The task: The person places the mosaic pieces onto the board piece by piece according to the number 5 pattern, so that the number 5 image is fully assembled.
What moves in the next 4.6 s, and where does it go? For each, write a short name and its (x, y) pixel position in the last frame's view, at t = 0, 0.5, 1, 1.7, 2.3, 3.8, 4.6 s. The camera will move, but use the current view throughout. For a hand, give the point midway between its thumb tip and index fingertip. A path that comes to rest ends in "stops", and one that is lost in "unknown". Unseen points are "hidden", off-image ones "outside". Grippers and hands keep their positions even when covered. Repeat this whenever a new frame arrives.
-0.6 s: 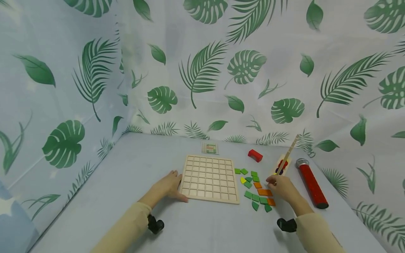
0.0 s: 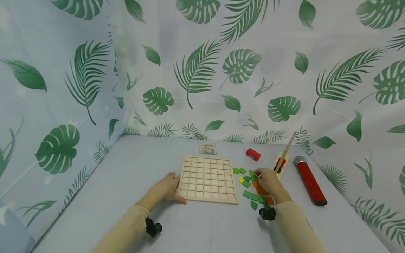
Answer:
light green square tile: (254, 178) (254, 178) (253, 178) (255, 172) (233, 164) (220, 167) (219, 167)
right hand: (262, 176) (263, 178) (259, 178) (259, 172) (239, 164) (227, 165) (255, 168)

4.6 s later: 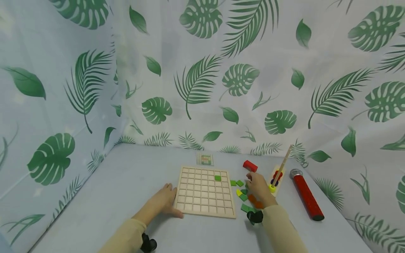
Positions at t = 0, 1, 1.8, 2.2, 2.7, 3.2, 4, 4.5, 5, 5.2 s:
light green square tile: (248, 182) (248, 184) (248, 180) (244, 178) (233, 175) (220, 175) (212, 176) stops
right hand: (252, 179) (253, 184) (252, 180) (248, 178) (238, 175) (225, 174) (216, 175) stops

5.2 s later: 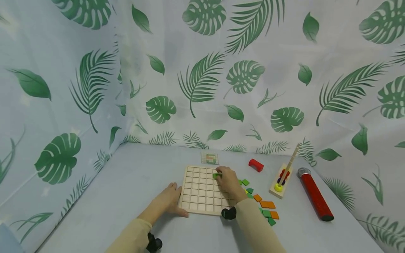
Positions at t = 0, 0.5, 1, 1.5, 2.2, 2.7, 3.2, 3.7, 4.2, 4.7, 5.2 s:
light green square tile: (245, 182) (245, 182) (245, 182) (245, 182) (245, 182) (246, 182) (245, 179) (237, 177) (223, 175) (214, 174) (210, 175)
right hand: (223, 173) (234, 173) (247, 174) (255, 179) (251, 180) (253, 180) (252, 177) (244, 175) (230, 173) (221, 172) (217, 173)

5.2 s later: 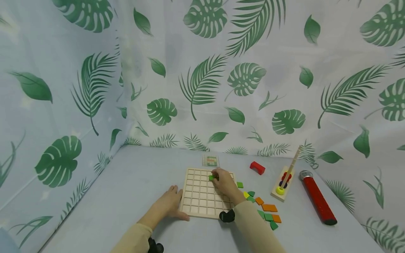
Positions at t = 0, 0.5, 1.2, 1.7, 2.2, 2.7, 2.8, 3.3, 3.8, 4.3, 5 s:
right hand: (219, 175) (217, 176) (218, 175) (221, 175) (233, 177) (248, 181) (251, 182) (257, 190) (257, 192) (256, 189) (257, 188)

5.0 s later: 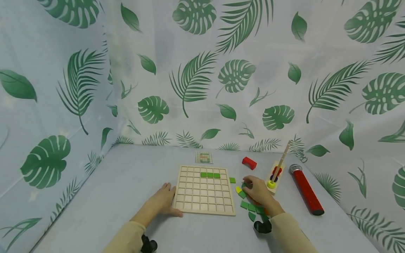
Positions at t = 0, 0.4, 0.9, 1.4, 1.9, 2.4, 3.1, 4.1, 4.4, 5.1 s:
dark green quarter-circle tile: (244, 185) (244, 185) (245, 184) (234, 179) (219, 179) (208, 177) (199, 175) stops
right hand: (249, 183) (249, 184) (251, 181) (239, 177) (225, 175) (215, 174) (205, 171) (204, 171) (208, 170) (220, 173)

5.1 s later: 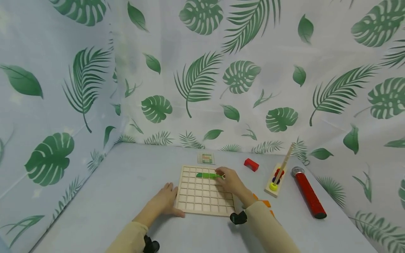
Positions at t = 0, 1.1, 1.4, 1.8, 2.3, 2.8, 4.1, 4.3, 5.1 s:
orange square tile: hidden hidden (254, 197) (253, 197) (253, 194) (252, 193) (219, 184) (215, 183) (200, 181)
right hand: (223, 174) (251, 186) (256, 191) (259, 194) (259, 191) (258, 190) (227, 180) (222, 180) (207, 178)

